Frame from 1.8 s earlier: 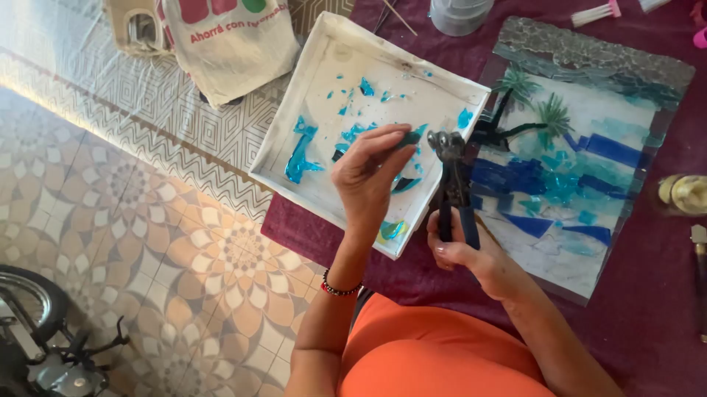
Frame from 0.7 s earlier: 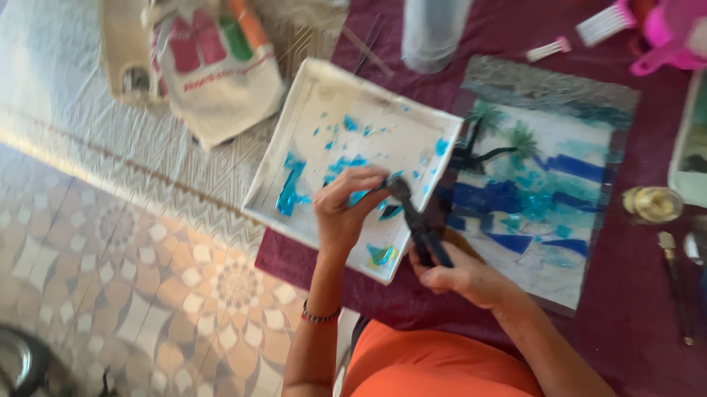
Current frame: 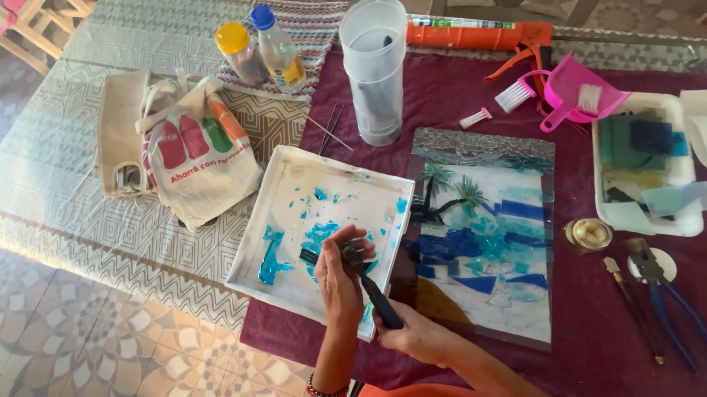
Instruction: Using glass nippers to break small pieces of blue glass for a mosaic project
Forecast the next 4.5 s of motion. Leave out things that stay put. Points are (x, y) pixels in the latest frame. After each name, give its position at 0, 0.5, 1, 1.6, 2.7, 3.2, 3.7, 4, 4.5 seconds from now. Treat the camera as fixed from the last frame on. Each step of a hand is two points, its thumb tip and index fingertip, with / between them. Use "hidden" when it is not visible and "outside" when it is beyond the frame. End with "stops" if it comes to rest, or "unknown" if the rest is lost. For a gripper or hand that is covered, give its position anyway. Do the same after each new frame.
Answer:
wheeled glass nippers with dark blue handles: (370, 286) (372, 287) (368, 287) (367, 286) (368, 287) (378, 279) (387, 216) (378, 213) (403, 206)
left hand: (326, 242)/(354, 231) (331, 245)/(360, 235) (326, 246)/(357, 242) (324, 244)/(356, 241) (323, 245)/(353, 241) (322, 237)/(348, 221) (331, 251)/(352, 222) (329, 251)/(349, 219) (358, 266)/(343, 255)
right hand: (375, 338)/(379, 329) (371, 334)/(383, 340) (364, 322)/(387, 332) (363, 321)/(383, 332) (367, 331)/(386, 332) (381, 323)/(390, 332) (351, 270)/(367, 258) (354, 264)/(368, 252) (357, 255)/(377, 248)

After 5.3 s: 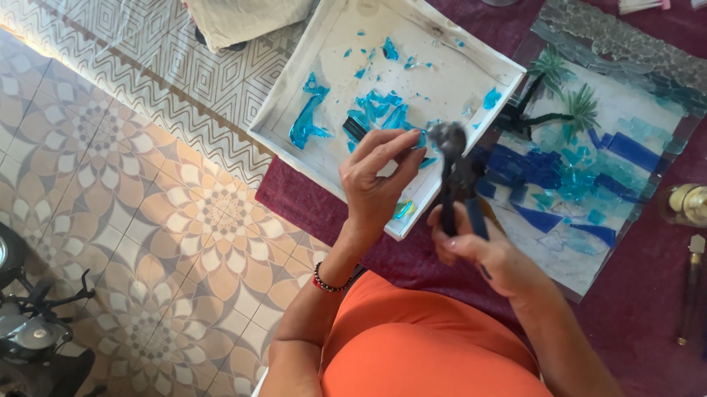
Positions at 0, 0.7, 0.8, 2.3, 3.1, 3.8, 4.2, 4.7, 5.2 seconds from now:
wheeled glass nippers with dark blue handles: (458, 182) (449, 184) (449, 184) (435, 189) (426, 189) (447, 176) stops
small teal glass piece: (421, 138) (422, 135) (423, 135) hidden hidden hidden (432, 127) stops
left hand: (421, 149)/(417, 130) (421, 146)/(416, 126) (424, 145)/(418, 127) (413, 109)/(451, 136) (403, 114)/(433, 140) (433, 136)/(433, 113) (437, 138)/(436, 117) (429, 140)/(430, 116) (430, 141)/(428, 118)
right hand: (444, 246)/(428, 225) (446, 250)/(425, 225) (446, 249)/(425, 227) (418, 226)/(424, 232) (410, 223)/(425, 240) (429, 216)/(433, 227) (438, 216)/(424, 218) stops

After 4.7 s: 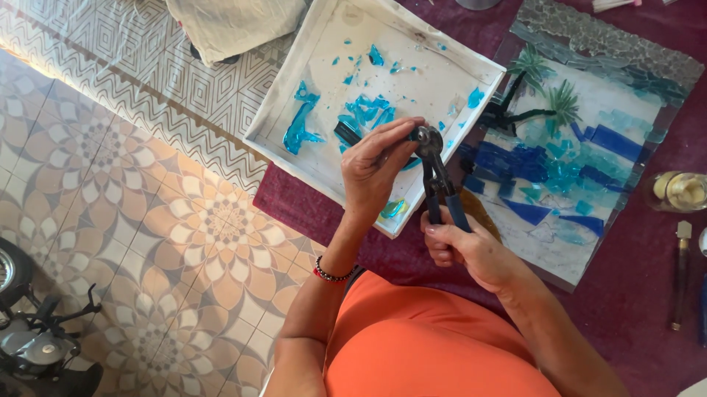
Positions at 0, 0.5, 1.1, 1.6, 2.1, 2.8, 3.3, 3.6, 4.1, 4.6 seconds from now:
left hand: (416, 145)/(415, 122) (417, 145)/(414, 124) (419, 146)/(414, 127) (412, 142)/(410, 122) (412, 146)/(411, 124) (415, 147)/(412, 129) (413, 147)/(411, 128) (412, 146)/(410, 128) (413, 145)/(410, 127) (391, 145)/(389, 128)
right hand: (428, 226)/(418, 227) (430, 223)/(419, 225) (430, 225)/(424, 227) (431, 222)/(424, 227) (428, 230)/(415, 227) (429, 236)/(415, 230) (423, 229)/(412, 227) (420, 228)/(408, 227) (420, 225)/(407, 224) (421, 241)/(418, 235)

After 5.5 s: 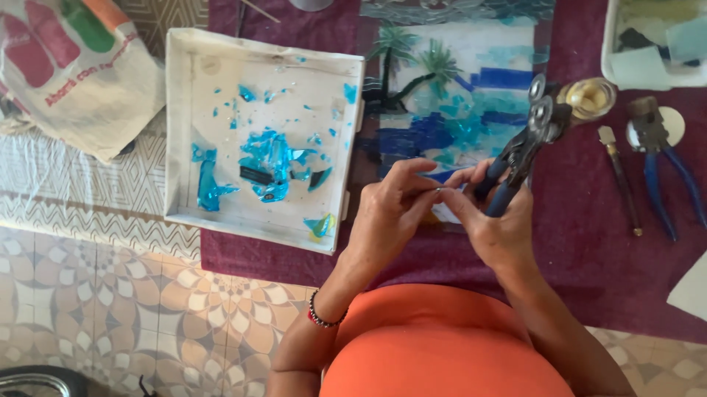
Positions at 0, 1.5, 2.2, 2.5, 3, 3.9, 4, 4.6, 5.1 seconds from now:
wheeled glass nippers with dark blue handles: (519, 152) (580, 95) (545, 112) (543, 111) (527, 103) (336, 102) (334, 106) (341, 114) (344, 117)
left hand: (436, 192)/(434, 164) (405, 74)/(401, 85) (393, 70)/(406, 58) (412, 79)/(403, 75) (347, 68)/(348, 67) (250, 158)/(253, 147) (246, 165)/(255, 155) (233, 159)/(237, 150) (256, 139)/(253, 140)
right hand: (437, 190)/(470, 181) (506, 136)/(532, 126) (491, 154)/(512, 147) (489, 155)/(512, 147) (475, 155)/(490, 144) (330, 176)/(329, 160) (327, 180)/(327, 162) (330, 185)/(332, 168) (334, 187)/(337, 166)

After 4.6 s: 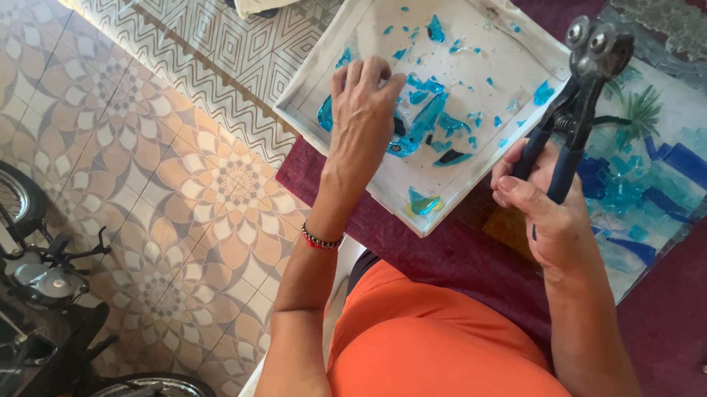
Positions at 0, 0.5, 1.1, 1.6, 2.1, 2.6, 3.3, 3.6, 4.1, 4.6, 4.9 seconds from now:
wheeled glass nippers with dark blue handles: (574, 118) (565, 121) (559, 119) (552, 123) (553, 121) (539, 129) (537, 129) (531, 132) stops
small pointed blue glass shard: (433, 85) (433, 85) (433, 85) (433, 85) (440, 82) (453, 83) (431, 87) stops
small light blue glass shard: hidden hidden hidden hidden hidden hidden hidden (388, 97) (383, 73) (379, 47) (416, 42)
left hand: (383, 89)/(396, 84) (413, 82)/(411, 82) (375, 67)/(389, 59) (410, 84)/(419, 75) (433, 86)/(432, 85) (447, 97)/(448, 77) (413, 66)/(410, 19) (367, 77)/(379, 69) (383, 89)/(378, 94) (373, 63)/(373, 58) (367, 77)/(385, 29)
right hand: (505, 180)/(508, 162) (503, 183)/(506, 162) (503, 185)/(506, 161) (496, 187)/(499, 163) (500, 186)/(502, 165) (491, 191)/(493, 167) (491, 190)/(488, 174) (486, 192)/(484, 174) stops

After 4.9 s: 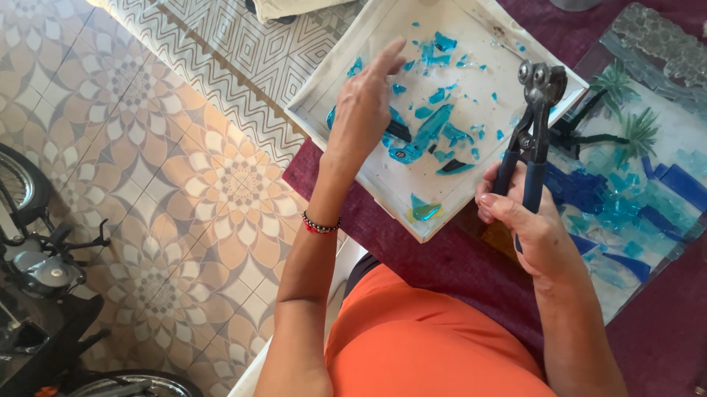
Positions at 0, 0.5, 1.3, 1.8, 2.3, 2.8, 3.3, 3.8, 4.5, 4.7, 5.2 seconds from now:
wheeled glass nippers with dark blue handles: (531, 140) (531, 140) (533, 140) (530, 141) (529, 142) (527, 145) (529, 141) (518, 144) (479, 157) (478, 155) (474, 153)
blue glass shard with black label: (398, 130) (397, 127) (386, 88) (385, 102) (376, 103) (376, 103) hidden hidden hidden hidden hidden
long blue glass shard: (333, 117) (333, 117) (333, 117) (333, 117) (333, 117) (354, 87) (399, 78) (419, 81) (462, 95) (460, 99) (453, 99)
left hand: (377, 83)/(396, 38) (389, 121)/(385, 100) (370, 73)/(371, 55) (386, 114)/(395, 96) (310, 98)/(321, 86) (349, 91)/(354, 90) (385, 86)/(380, 67) (400, 84)/(399, 69) (436, 98)/(432, 89) stops
right hand: (486, 197)/(485, 179) (485, 196)/(485, 180) (488, 197)/(488, 180) (486, 199)/(485, 181) (483, 202)/(481, 182) (482, 202)/(482, 183) (484, 201)/(484, 181) (478, 203)/(477, 185) (455, 223)/(449, 206) (455, 224)/(448, 199) (455, 224)/(445, 205)

